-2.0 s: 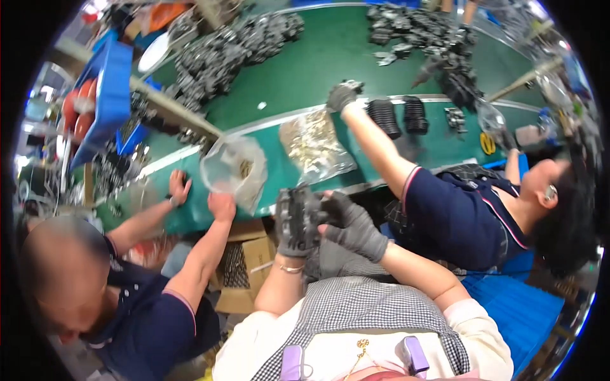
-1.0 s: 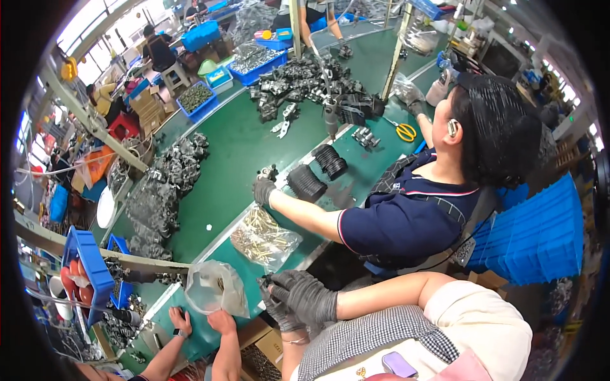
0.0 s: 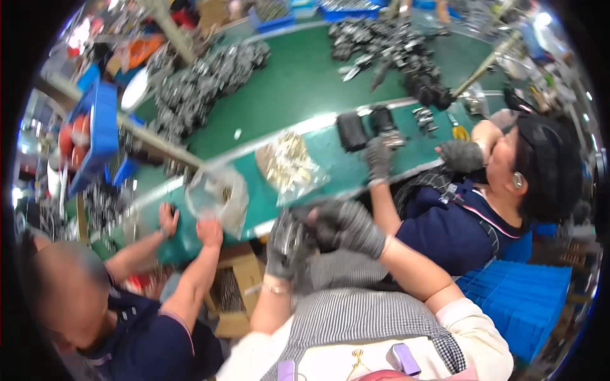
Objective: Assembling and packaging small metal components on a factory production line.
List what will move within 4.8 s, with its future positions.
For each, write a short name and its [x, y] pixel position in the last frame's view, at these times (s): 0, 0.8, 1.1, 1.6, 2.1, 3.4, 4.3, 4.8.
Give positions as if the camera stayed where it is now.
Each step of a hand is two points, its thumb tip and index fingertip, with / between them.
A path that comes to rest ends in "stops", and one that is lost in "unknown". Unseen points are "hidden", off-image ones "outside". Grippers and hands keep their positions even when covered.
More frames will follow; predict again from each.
black assembled brake caliper: [296, 238] [291, 227] [294, 225] [288, 225] [287, 225] [282, 231] [277, 231] [273, 230]
left hand: [314, 233]/[311, 218] [311, 226]/[306, 212] [316, 224]/[310, 211] [301, 217]/[302, 211] [306, 219]/[300, 211] [281, 221]/[284, 213] [289, 220]/[291, 216] [261, 214]/[271, 212]
right hand: [317, 223]/[308, 210] [328, 244]/[311, 219] [324, 246]/[297, 230] [315, 254]/[294, 234] [315, 250]/[292, 228] [309, 273]/[295, 260] [309, 254]/[307, 243] [307, 251]/[304, 239]

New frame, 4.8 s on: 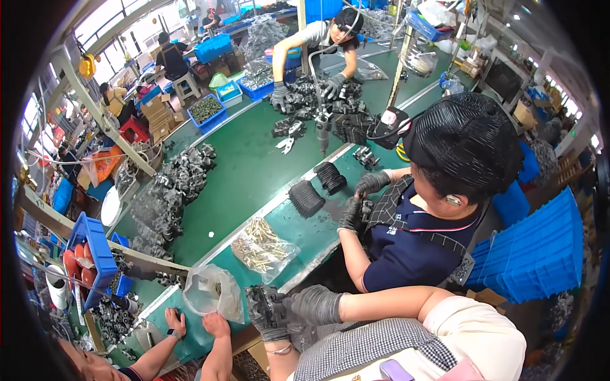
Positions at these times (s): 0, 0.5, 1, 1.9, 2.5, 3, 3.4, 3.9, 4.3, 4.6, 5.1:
black assembled brake caliper: [267, 305] [275, 290] [276, 285] [274, 288] [264, 298] [259, 292] [252, 289] [254, 290] [271, 273] [265, 204] [274, 170]
left hand: [252, 295]/[260, 291] [281, 292]/[277, 289] [283, 279]/[280, 274] [278, 274]/[275, 272] [271, 286]/[262, 283] [266, 280]/[260, 277] [261, 277]/[257, 273] [263, 283]/[260, 281] [261, 270]/[259, 265] [241, 266]/[239, 260] [273, 276]/[270, 277]
right hand: [300, 312]/[294, 303] [301, 295]/[294, 290] [301, 290]/[283, 279] [296, 291]/[282, 281] [280, 298]/[279, 290] [272, 294]/[267, 286] [270, 298]/[261, 287] [273, 294]/[258, 283] [264, 275]/[261, 270] [266, 202]/[257, 206] [269, 157]/[271, 163]

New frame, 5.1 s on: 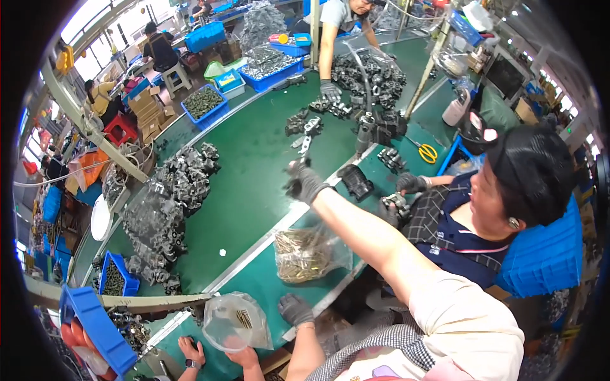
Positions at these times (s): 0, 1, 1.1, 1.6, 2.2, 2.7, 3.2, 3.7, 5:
left hand: [297, 296]/[293, 297] [284, 315]/[274, 312] [260, 325]/[252, 325] [348, 338]/[345, 330] [426, 362]/[424, 360] [451, 366]/[447, 365] outside outside outside
right hand: [290, 163]/[291, 170] [283, 317]/[270, 291] [312, 341]/[291, 315] [472, 324]/[460, 323] [505, 307]/[502, 309] [491, 316]/[486, 317] [485, 367]/[478, 370] outside outside

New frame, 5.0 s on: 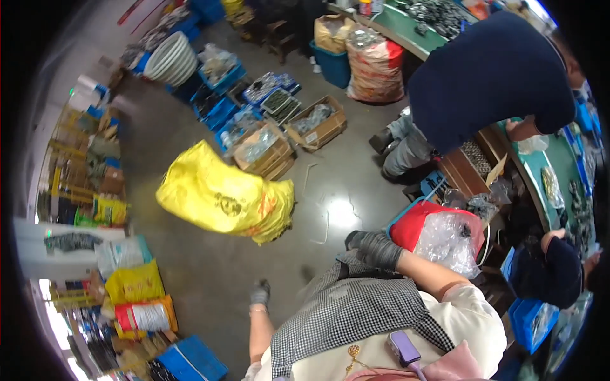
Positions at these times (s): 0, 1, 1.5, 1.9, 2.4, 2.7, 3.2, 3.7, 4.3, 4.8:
crumpled clear plastic bag: hidden hidden hidden hidden hidden hidden hidden [441, 260] [409, 250] [403, 264]
left hand: [267, 283]/[266, 284] [273, 92]/[274, 91] [321, 57]/[324, 56] [296, 40]/[298, 39] [380, 62]/[384, 63] [395, 87]/[398, 89] [405, 96]/[406, 98] [434, 73]/[436, 75] [454, 107]/[457, 109] [462, 105]/[466, 109]
right hand: [361, 250]/[356, 244] [355, 61]/[357, 61] [352, 42]/[354, 42] [350, 22]/[351, 20] [391, 124]/[390, 129] [403, 152]/[408, 158] [411, 155]/[414, 160] [432, 242]/[433, 257] [414, 228]/[412, 229] [403, 231]/[398, 231]

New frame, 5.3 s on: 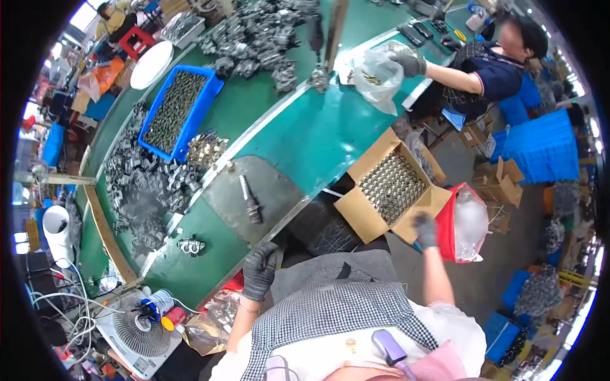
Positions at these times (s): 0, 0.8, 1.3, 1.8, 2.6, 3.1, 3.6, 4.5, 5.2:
grey twin-bore caliper body: [192, 246] [192, 246] [192, 246] [194, 242] [238, 167] [269, 139] [277, 138] [288, 135] [284, 142]
grey twin-bore caliper body: [318, 80] [318, 80] [318, 80] [318, 80] [318, 80] [318, 80] [318, 80] [318, 73] [220, 65]
cardboard box of metal pistons: [393, 187] [400, 187] [401, 187] [405, 184] [404, 190] [390, 180] stops
left hand: [275, 254]/[276, 247] [255, 268]/[254, 263] [255, 249]/[253, 241] [197, 249]/[188, 230] [247, 167]/[227, 158] [263, 143]/[258, 133] [278, 151]/[266, 137] [290, 150]/[278, 136] [283, 160]/[280, 143]
right hand: [418, 217]/[416, 217] [383, 206]/[387, 205] [384, 206]/[388, 205] [385, 207]/[387, 204] [380, 219]/[380, 217] [403, 192]/[401, 188] [400, 176]/[397, 168] [314, 80]/[319, 71] [223, 68]/[213, 64]

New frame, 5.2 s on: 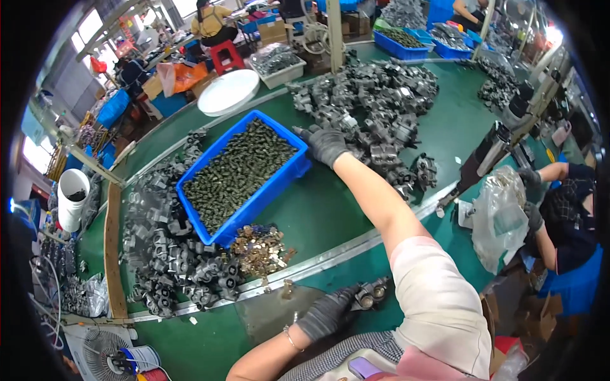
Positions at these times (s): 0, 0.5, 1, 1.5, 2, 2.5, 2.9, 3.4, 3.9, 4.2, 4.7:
grey twin-bore caliper body: [370, 294] [361, 294] [364, 297] [364, 297] [373, 291] [372, 287] [369, 288] [387, 214] [414, 153] stops
steel rod tool with dark handle: hidden hidden hidden [346, 311] [396, 285] [383, 278] [375, 285] [438, 264] hidden hidden hidden
grey twin-bore caliper body: hidden hidden hidden hidden hidden hidden hidden hidden [214, 263] [239, 266] [252, 290]
heap of grey caliper bodies: [372, 107] [399, 102] [404, 105] [404, 105] [404, 105] [404, 105] [404, 105] [404, 105] hidden hidden hidden
left hand: [357, 310]/[360, 286] [346, 310]/[349, 286] [313, 324]/[308, 303] [353, 332]/[356, 319] [375, 299]/[367, 276] [377, 298]/[369, 276] [375, 303]/[371, 278] [400, 242]/[380, 208] [235, 269]/[225, 247] [226, 286]/[223, 275] [244, 288]/[244, 276]
right hand: [312, 142]/[300, 130] [386, 110]/[390, 105] [354, 150]/[348, 135] [344, 378]/[338, 374] [428, 280]/[418, 271] [400, 274]/[394, 264] [379, 291]/[375, 283] [484, 260]/[470, 257] [472, 323]/[471, 320] [457, 333]/[460, 328] [443, 316]/[447, 313]

